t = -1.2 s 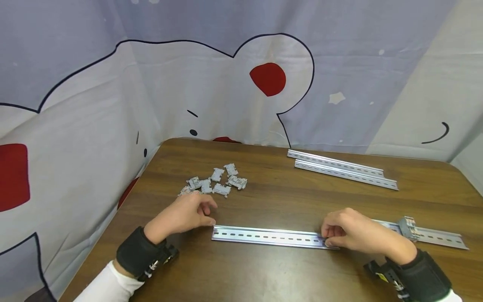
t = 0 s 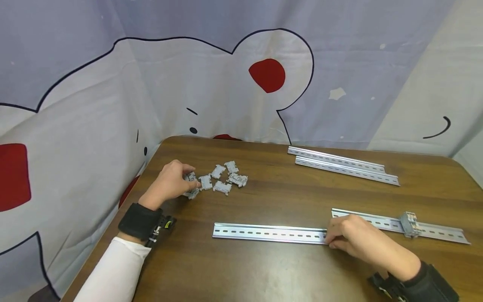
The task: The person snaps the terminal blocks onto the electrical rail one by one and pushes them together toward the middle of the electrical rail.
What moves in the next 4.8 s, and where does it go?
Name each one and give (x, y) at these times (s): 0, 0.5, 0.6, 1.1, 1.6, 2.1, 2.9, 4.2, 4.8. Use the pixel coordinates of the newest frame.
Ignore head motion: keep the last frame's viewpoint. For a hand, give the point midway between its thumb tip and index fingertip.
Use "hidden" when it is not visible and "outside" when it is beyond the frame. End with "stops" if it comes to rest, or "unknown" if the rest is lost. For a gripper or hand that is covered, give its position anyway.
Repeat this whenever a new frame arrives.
gray terminal block: (191, 178) (210, 211) (213, 219) (216, 225) (217, 225) (216, 227) (220, 232) (279, 235) (289, 232)
left hand: (196, 177) (211, 209) (213, 214) (218, 223) (218, 224) (216, 226) (219, 227) (277, 225) (286, 225)

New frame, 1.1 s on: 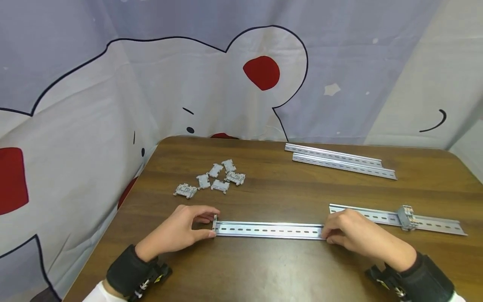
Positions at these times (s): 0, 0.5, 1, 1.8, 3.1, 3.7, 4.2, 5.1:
gray terminal block: (214, 224) (215, 224) (214, 226) (218, 231) (277, 232) (287, 228) stops
left hand: (216, 221) (216, 222) (214, 225) (217, 226) (275, 222) (283, 222) (265, 200) (225, 183)

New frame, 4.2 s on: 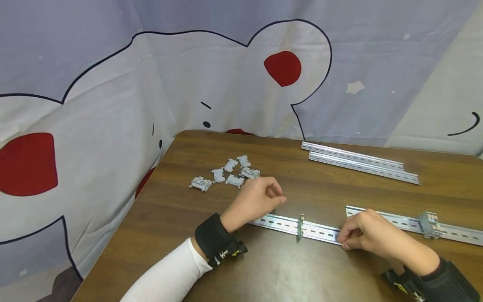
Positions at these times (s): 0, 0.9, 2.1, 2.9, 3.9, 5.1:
gray terminal block: (235, 181) (236, 181) (228, 191) (230, 209) stops
left hand: (280, 198) (239, 179) (230, 188) (225, 202) (228, 202) (231, 207)

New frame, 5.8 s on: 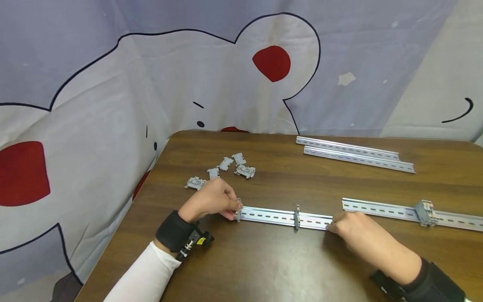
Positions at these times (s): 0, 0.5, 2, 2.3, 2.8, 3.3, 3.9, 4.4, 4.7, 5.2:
gray terminal block: (239, 211) (261, 213) (295, 218) stops
left hand: (238, 208) (261, 209) (293, 213) (293, 213) (279, 197) (257, 167) (248, 169) (246, 167) (244, 173) (235, 169)

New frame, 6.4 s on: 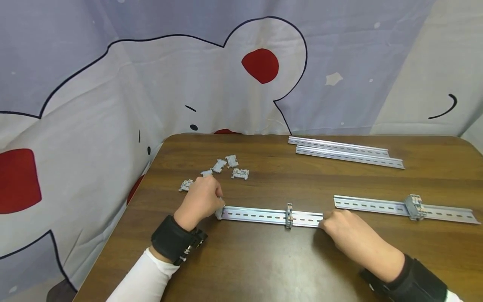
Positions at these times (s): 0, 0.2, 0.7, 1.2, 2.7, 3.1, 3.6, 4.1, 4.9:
gray terminal block: (220, 211) (220, 212) (221, 214) (221, 216) (223, 215) (231, 214) (241, 214) (257, 214) (281, 215)
left hand: (217, 201) (215, 201) (214, 200) (214, 201) (220, 209) (230, 209) (239, 209) (255, 210) (280, 211)

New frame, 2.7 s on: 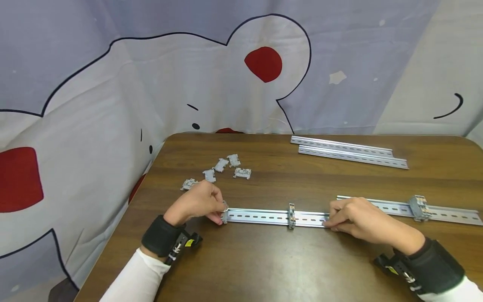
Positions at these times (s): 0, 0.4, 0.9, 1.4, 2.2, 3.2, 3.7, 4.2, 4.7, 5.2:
slotted metal DIN rail: (276, 217) (276, 217) (276, 218) (276, 217) (276, 217) (276, 218) (277, 219) (283, 221) (291, 222) (299, 206)
gray terminal block: (293, 216) (293, 216) (293, 216) (293, 216) (293, 216) (293, 216) (293, 217) (294, 219) (304, 222) (312, 203)
gray terminal block: (290, 216) (290, 216) (290, 216) (290, 216) (290, 216) (290, 216) (290, 217) (291, 219) (301, 222) (308, 204)
gray terminal block: (225, 215) (233, 214) (243, 214) (259, 215) (283, 216) (287, 217) (287, 218) (288, 219) (297, 223) (305, 204)
left hand: (222, 209) (232, 209) (241, 209) (257, 210) (282, 211) (272, 213) (223, 215) (222, 213) (229, 217) (242, 202)
right hand: (323, 225) (323, 225) (322, 225) (323, 226) (323, 225) (322, 227) (322, 224) (333, 221) (345, 218) (350, 203)

